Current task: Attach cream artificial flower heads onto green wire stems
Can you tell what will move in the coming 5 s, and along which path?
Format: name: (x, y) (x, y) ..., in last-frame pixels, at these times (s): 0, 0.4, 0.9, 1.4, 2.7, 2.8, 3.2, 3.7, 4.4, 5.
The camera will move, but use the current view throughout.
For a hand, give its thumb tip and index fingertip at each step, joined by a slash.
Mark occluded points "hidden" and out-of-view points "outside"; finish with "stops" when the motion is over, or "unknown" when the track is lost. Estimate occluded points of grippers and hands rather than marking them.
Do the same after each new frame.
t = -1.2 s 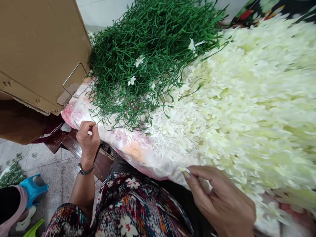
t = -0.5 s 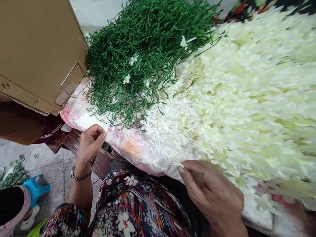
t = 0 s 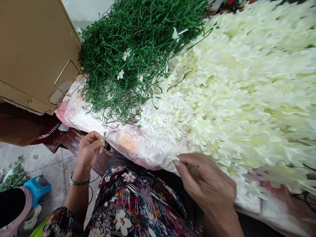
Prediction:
cream artificial flower head: (174, 159) (177, 168) (177, 177) (167, 176) (170, 172) (170, 171) (172, 171) (172, 171) (168, 166) (172, 167)
green wire stem: (106, 138) (123, 150) (153, 171) hidden (163, 168) (163, 168) (166, 168) (167, 169) (162, 164) hidden
left hand: (103, 141)/(102, 142) (114, 157)/(113, 156) (147, 169)/(147, 170) (162, 175)/(166, 167) (162, 167)/(163, 169) (162, 167)/(163, 169) (167, 167)/(167, 171) (169, 167)/(170, 172) (162, 163)/(163, 166) (165, 165)/(169, 168)
right hand: (178, 163)/(177, 161) (179, 170)/(179, 169) (180, 179)/(181, 178) (172, 179)/(168, 177) (174, 176)/(172, 173) (173, 174)/(171, 173) (174, 173)/(173, 173) (176, 173)/(175, 173) (178, 178)/(183, 166) (176, 170)/(173, 170)

